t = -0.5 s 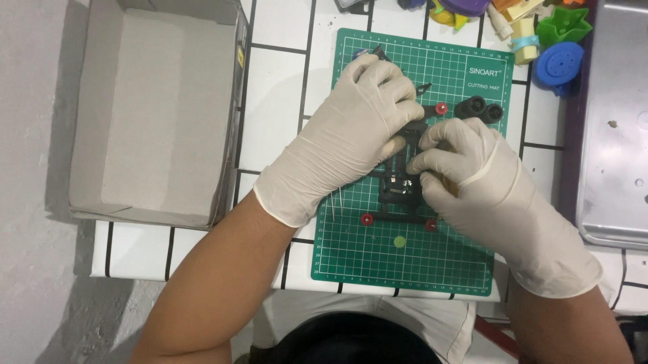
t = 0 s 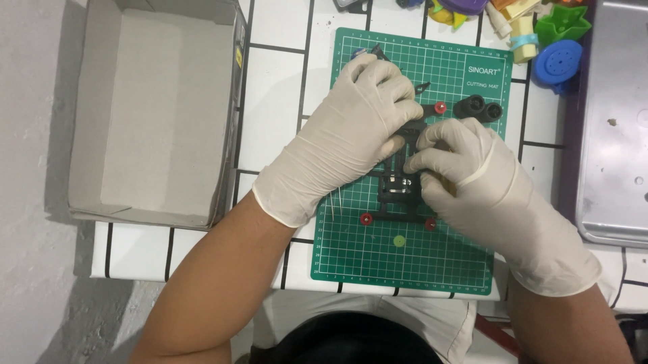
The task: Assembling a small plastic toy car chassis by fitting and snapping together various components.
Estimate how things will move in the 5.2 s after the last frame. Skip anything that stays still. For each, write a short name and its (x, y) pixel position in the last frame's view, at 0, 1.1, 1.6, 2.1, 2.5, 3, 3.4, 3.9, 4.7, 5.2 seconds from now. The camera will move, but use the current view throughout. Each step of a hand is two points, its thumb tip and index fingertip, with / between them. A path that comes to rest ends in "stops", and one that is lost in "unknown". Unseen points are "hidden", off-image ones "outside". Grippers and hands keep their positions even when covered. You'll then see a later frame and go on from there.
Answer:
small silver motor with blue end cap: (358, 54) (358, 54) (362, 67) (450, 113) (452, 111) (442, 116) (442, 115) (410, 167) (404, 184) (399, 185)
left hand: (403, 137)/(410, 117) (367, 70)/(381, 55) (362, 73)/(379, 47) (455, 116)/(494, 77) (453, 130)/(498, 76) (450, 125)/(488, 74) (424, 117)/(479, 60) (399, 158)/(420, 114) (397, 158)/(401, 118) (397, 158)/(403, 118)
right hand: (436, 171)/(416, 167) (509, 101)/(568, 20) (482, 113)/(476, 67) (488, 107)/(450, 105) (460, 127)/(457, 107) (451, 131)/(456, 107) (448, 133)/(454, 102) (415, 182)/(409, 160) (406, 193)/(408, 180) (407, 188)/(411, 183)

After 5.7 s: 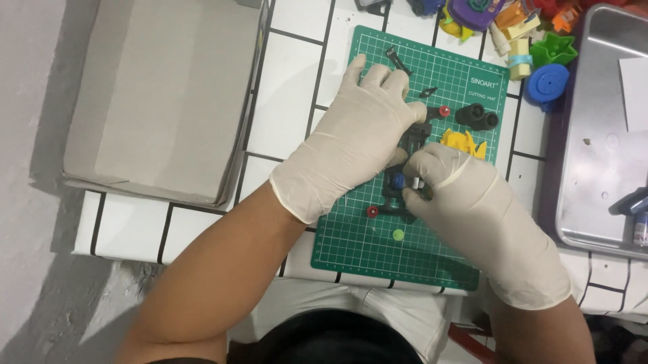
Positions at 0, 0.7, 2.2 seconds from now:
left hand: (401, 154)/(413, 118) (399, 151)/(411, 119) (412, 139)/(427, 108)
right hand: (411, 187)/(415, 180) (406, 187)/(396, 176) (557, 103)/(545, 80)

